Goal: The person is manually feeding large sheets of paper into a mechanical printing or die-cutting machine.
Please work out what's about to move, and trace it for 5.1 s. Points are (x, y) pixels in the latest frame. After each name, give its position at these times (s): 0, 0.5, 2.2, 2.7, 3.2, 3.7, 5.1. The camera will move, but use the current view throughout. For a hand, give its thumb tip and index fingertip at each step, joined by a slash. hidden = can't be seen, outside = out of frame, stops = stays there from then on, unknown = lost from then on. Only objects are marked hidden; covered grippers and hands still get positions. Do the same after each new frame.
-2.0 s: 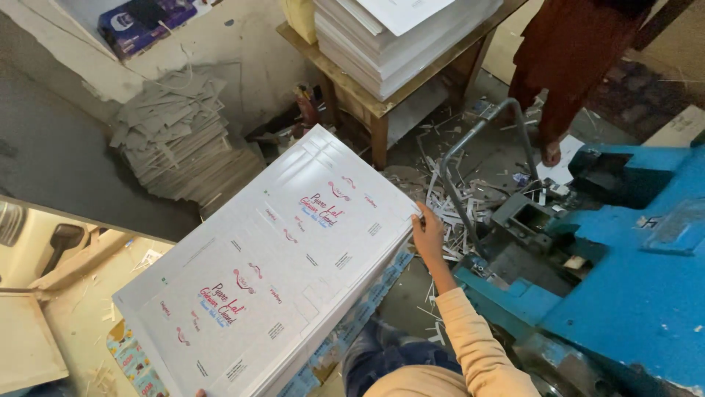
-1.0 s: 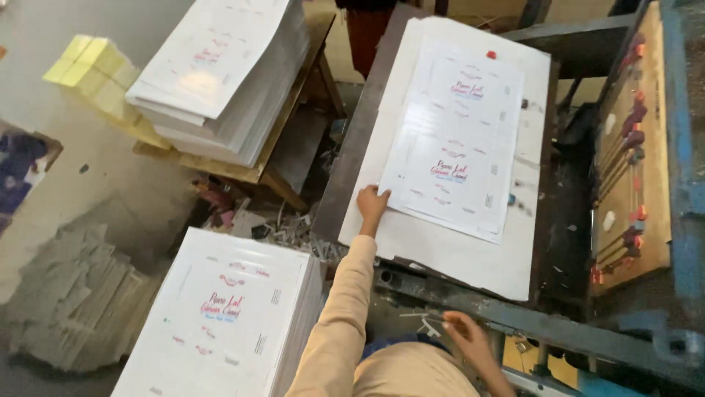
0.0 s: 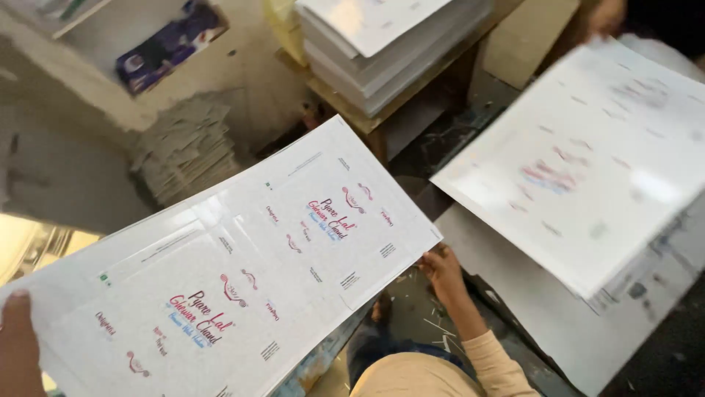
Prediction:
white printed sheet: (237, 276) (237, 276) (340, 279) (340, 279) (340, 279) (340, 279) hidden
white printed sheet: (589, 160) (589, 160) (589, 160) (589, 160) (589, 160) (650, 209) (206, 296)
left hand: (17, 316)/(10, 326) (139, 310)/(124, 308) (337, 355)/(337, 331) (548, 258)/(526, 233) (368, 182)/(366, 182) (510, 235)/(493, 205) unknown
right hand: (425, 253)/(427, 244) (410, 244)/(410, 239) (402, 337)/(406, 322) (478, 366)/(479, 353) (505, 345)/(479, 334) (524, 313)/(529, 303) (383, 221)/(396, 205)

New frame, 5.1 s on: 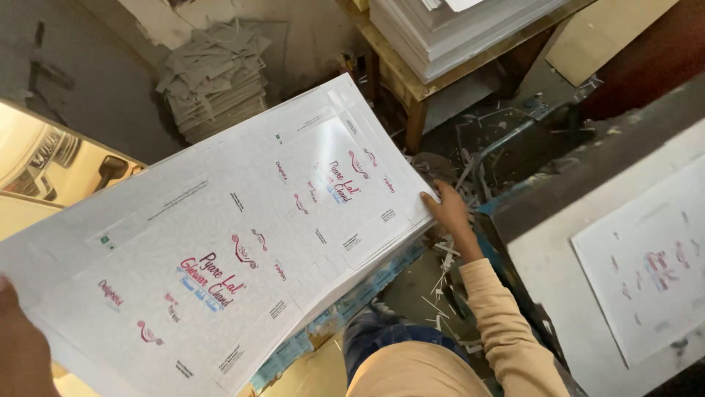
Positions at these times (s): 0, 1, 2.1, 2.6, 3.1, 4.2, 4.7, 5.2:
white printed sheet: (248, 237) (266, 251) outside outside hidden hidden hidden hidden
white printed sheet: (650, 270) hidden (671, 203) (501, 213) (272, 225) (293, 238) (297, 241) (286, 237)
right hand: (424, 193)/(440, 178) (433, 212)/(440, 197) (562, 389)/(550, 378) (523, 243)/(489, 233) (447, 209)/(453, 202) (446, 202)/(451, 187) (448, 215)/(456, 200) (432, 226)/(444, 208)

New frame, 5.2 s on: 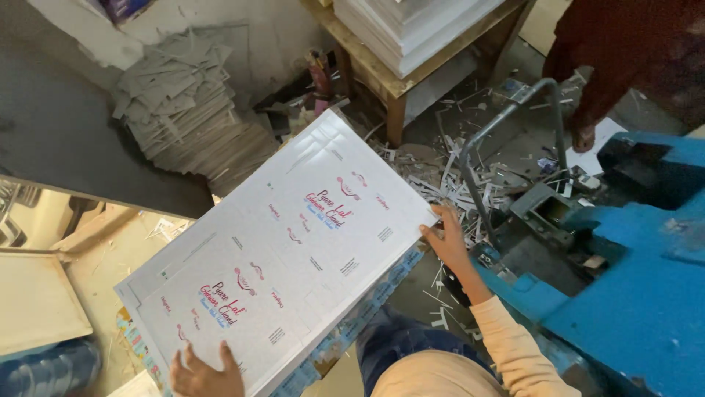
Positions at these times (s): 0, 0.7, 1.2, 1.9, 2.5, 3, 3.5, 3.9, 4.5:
white printed sheet: (275, 254) (305, 232) (305, 232) hidden hidden hidden hidden hidden hidden
white printed sheet: hidden (701, 183) (609, 182) (281, 248) (282, 251) (280, 251) (276, 237) (288, 216) (288, 216)
left hand: (224, 344)/(186, 347) (559, 220)/(539, 198) (588, 104)/(574, 101) (114, 261)/(108, 258) (127, 266)/(121, 264) (139, 270)/(117, 273) (133, 262)/(122, 257) (135, 220)/(124, 217) unknown
right hand: (422, 228)/(433, 208) (520, 344)/(522, 333) (556, 305)/(510, 288) (443, 209)/(456, 186) (451, 215)/(461, 198) (435, 211)/(445, 201) (425, 207)/(436, 195) (415, 203)/(425, 192) (409, 215)/(421, 201)

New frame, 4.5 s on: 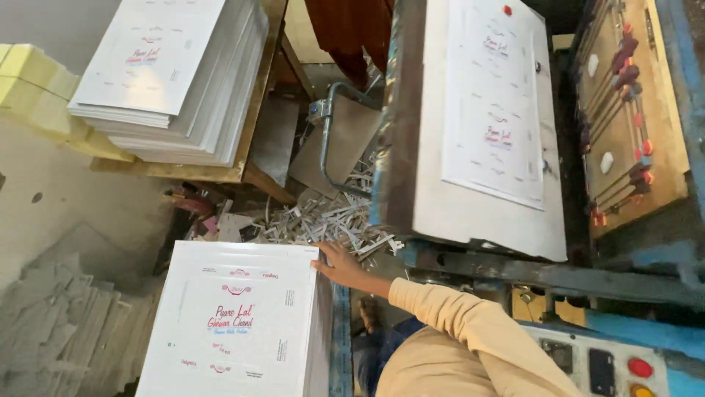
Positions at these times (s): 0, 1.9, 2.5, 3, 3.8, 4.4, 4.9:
white printed sheet: (493, 99) outside (231, 384) (230, 385) (202, 387) stops
white printed sheet: (149, 44) (149, 44) (149, 44) hidden hidden (437, 95) (316, 228)
right hand: (312, 264)/(315, 243) (372, 206)/(363, 204) (319, 238)/(316, 222) (309, 245)/(309, 230) (293, 251)/(287, 243) (469, 265)/(466, 262) (427, 223)/(406, 236)

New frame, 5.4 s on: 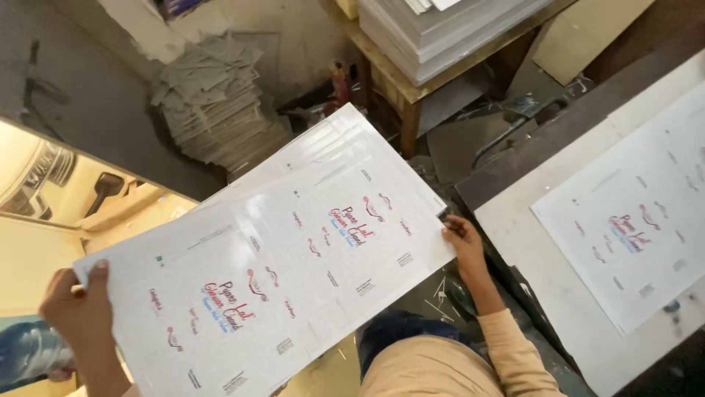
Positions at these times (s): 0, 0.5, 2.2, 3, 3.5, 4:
white printed sheet: (275, 281) (294, 250) (283, 236) (283, 236) (283, 236) hidden
white printed sheet: (639, 215) (639, 215) hidden (672, 197) outside (297, 225)
left hand: (97, 277)/(92, 291) (163, 251)/(134, 248) (253, 305)/(240, 293) (522, 216)/(512, 220) (383, 154)/(371, 156) (40, 237)/(37, 237)
right hand: (445, 233)/(445, 223) (428, 202)/(432, 188) (429, 217)/(423, 206) (452, 317)/(447, 313) (523, 292)/(492, 282) (473, 202)/(473, 197)

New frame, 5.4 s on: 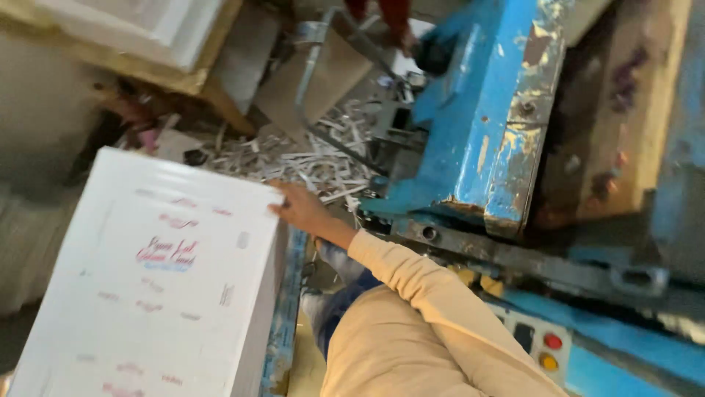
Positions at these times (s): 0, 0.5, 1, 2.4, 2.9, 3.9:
white printed sheet: hidden hidden hidden outside (168, 375) (156, 372)
right hand: (274, 212)/(275, 189) (418, 286)/(432, 290) (442, 283)/(449, 280) (305, 199)/(291, 192) (282, 232)/(280, 213) (282, 234)/(281, 217)

